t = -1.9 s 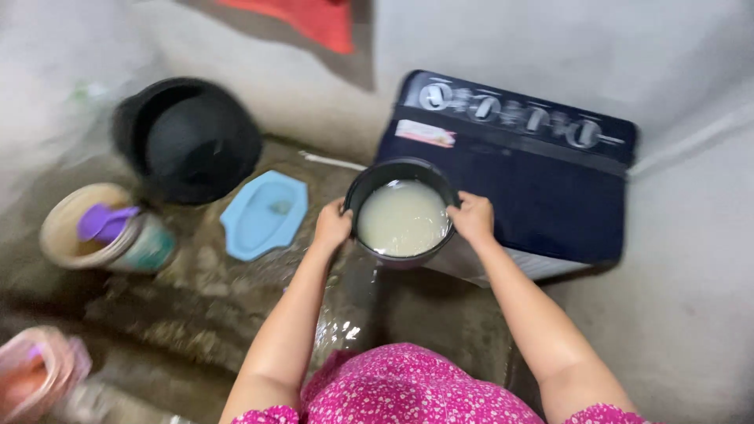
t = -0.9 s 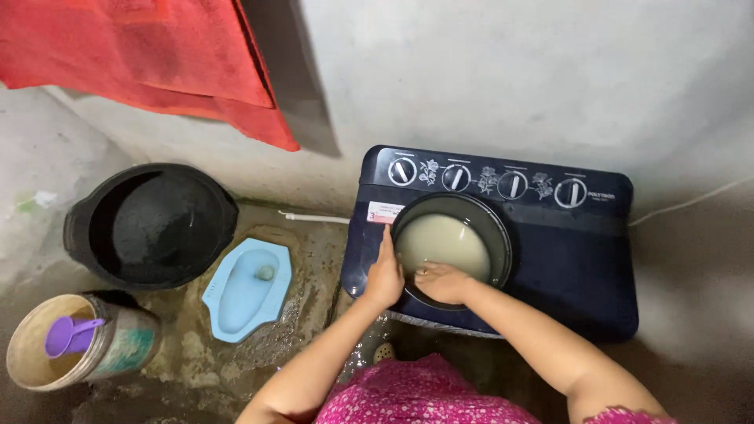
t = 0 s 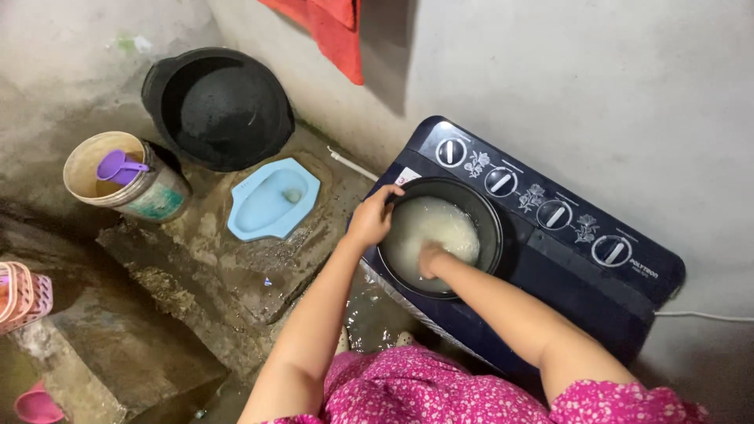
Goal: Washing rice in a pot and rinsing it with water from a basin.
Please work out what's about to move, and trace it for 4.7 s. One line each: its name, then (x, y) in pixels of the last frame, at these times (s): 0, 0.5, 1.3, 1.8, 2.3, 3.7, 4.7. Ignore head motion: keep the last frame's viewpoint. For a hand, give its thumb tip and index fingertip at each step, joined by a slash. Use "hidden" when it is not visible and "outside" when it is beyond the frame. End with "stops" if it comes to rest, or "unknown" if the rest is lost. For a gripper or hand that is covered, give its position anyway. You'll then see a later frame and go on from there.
left hand: (390, 208)/(397, 191) (387, 257)/(385, 215) (384, 258)/(373, 212) (380, 255)/(367, 213) (378, 249)/(372, 220) (370, 240)/(370, 222) (373, 243)/(368, 223)
right hand: (429, 272)/(428, 254) (417, 244)/(413, 238) (434, 295)/(409, 284) (406, 251)/(396, 239) (420, 258)/(429, 238) (395, 279)/(399, 230) (408, 244)/(394, 232)

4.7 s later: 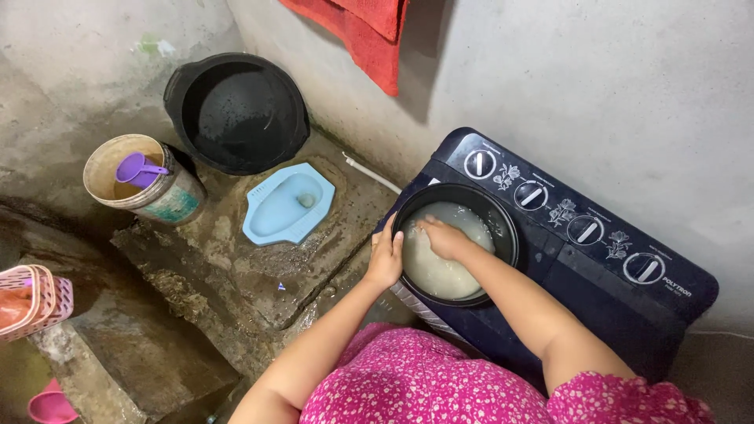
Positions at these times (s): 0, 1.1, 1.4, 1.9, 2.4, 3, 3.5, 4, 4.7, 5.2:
right hand: (433, 237)/(418, 225) (416, 239)/(419, 226) (440, 225)/(438, 212) (450, 289)/(426, 272) (422, 254)/(414, 248) (439, 256)/(434, 239) (422, 264)/(426, 258) (443, 260)/(425, 220) (423, 277)/(423, 267) (444, 233)/(434, 214)

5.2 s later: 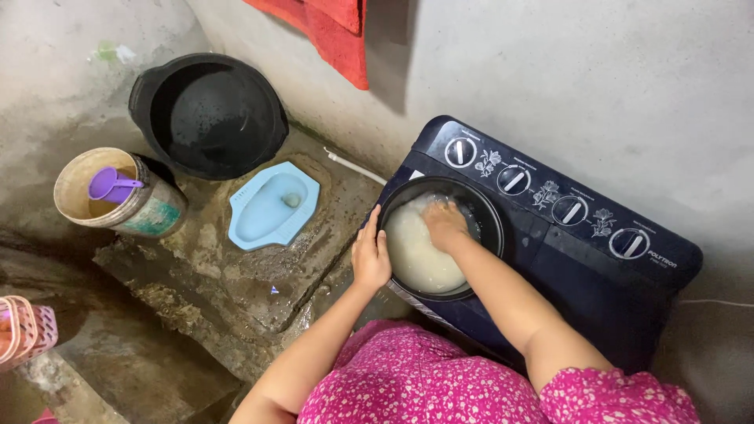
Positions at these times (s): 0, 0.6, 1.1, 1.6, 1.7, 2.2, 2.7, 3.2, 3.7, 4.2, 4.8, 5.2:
right hand: (431, 225)/(420, 207) (405, 271)/(401, 268) (424, 226)/(417, 215) (432, 279)/(403, 255) (435, 281)/(412, 272) (406, 240)/(404, 234) (440, 262)/(443, 235) (407, 268)/(403, 254) (419, 220)/(421, 213) (426, 274)/(394, 251) (406, 238)/(415, 238) (428, 246)/(409, 208)

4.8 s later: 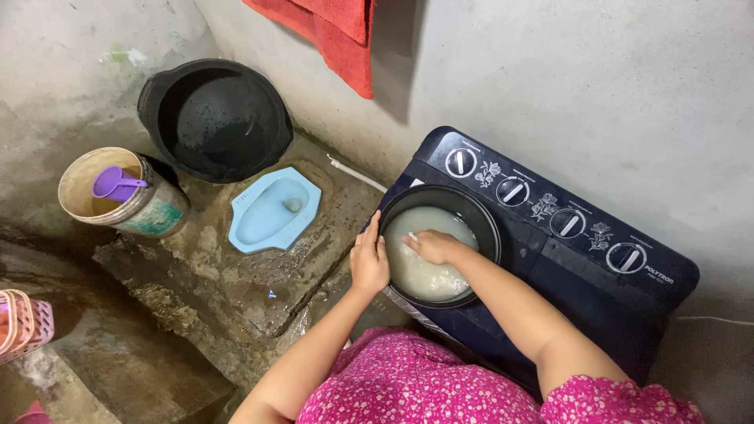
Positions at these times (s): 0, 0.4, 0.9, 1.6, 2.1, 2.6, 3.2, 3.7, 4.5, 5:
right hand: (404, 244)/(413, 244) (426, 253)/(408, 215) (436, 292)/(418, 278) (424, 252)/(410, 234) (433, 280)/(430, 251) (408, 274)/(410, 263) (428, 266)/(408, 221) (424, 292)/(410, 274) (438, 254)/(432, 235) (413, 285)/(406, 262)

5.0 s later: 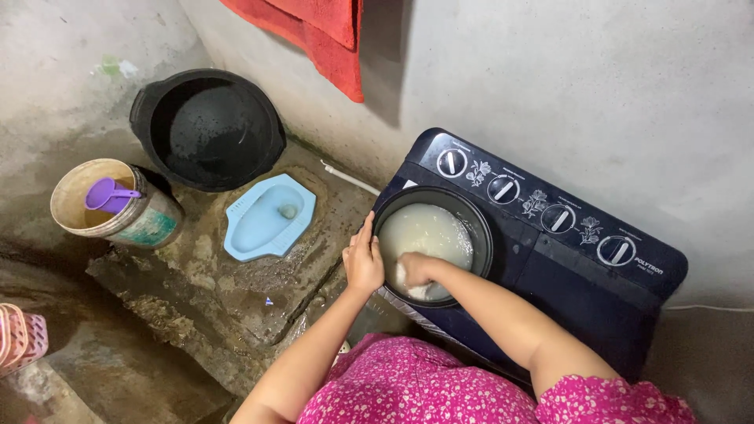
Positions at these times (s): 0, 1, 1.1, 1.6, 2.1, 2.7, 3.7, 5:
black rice cooker pot with rice: (431, 247) (431, 247) (431, 247) (431, 247) (431, 247) (431, 247) (418, 236) (414, 219)
left hand: (374, 241)/(370, 213) (375, 240)/(372, 212) (375, 240)/(372, 212) (376, 240)/(373, 212) (376, 240)/(373, 212) (373, 239)/(371, 211) (360, 229)/(358, 229) (363, 227)/(372, 233)
right hand: (409, 286)/(401, 263) (416, 275)/(406, 268) (410, 271)/(404, 266) (400, 252)/(404, 217) (395, 232)/(405, 218) (416, 248)/(410, 233) (465, 211)/(466, 193) (443, 196)/(440, 170)

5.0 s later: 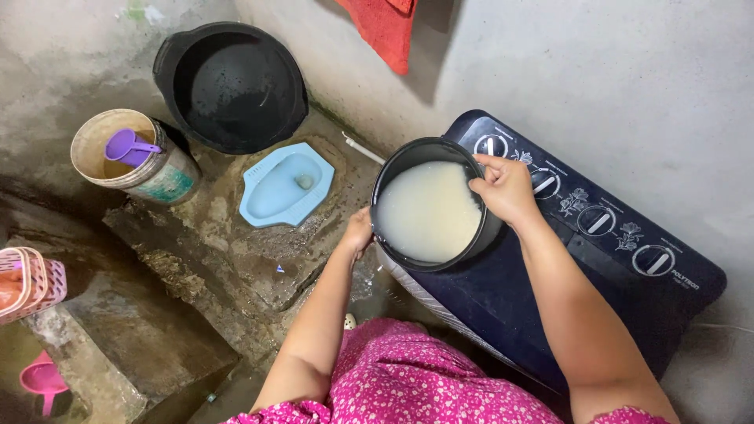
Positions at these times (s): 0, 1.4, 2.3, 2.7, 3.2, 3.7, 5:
black rice cooker pot with rice: (436, 205) (432, 205) (431, 208) (428, 208) (424, 208) (422, 209) (417, 211)
left hand: (378, 208)/(386, 215) (377, 215)/(384, 216) (379, 226)/(386, 229) (365, 210)/(380, 226) (361, 205)/(385, 217) (364, 216)/(376, 216) (363, 220)/(371, 218)
right hand: (472, 184)/(471, 157) (457, 179)/(462, 159) (450, 178)/(455, 162) (445, 179)/(448, 162) (437, 180)/(441, 163) (431, 182)/(434, 162) (412, 186)/(416, 163)

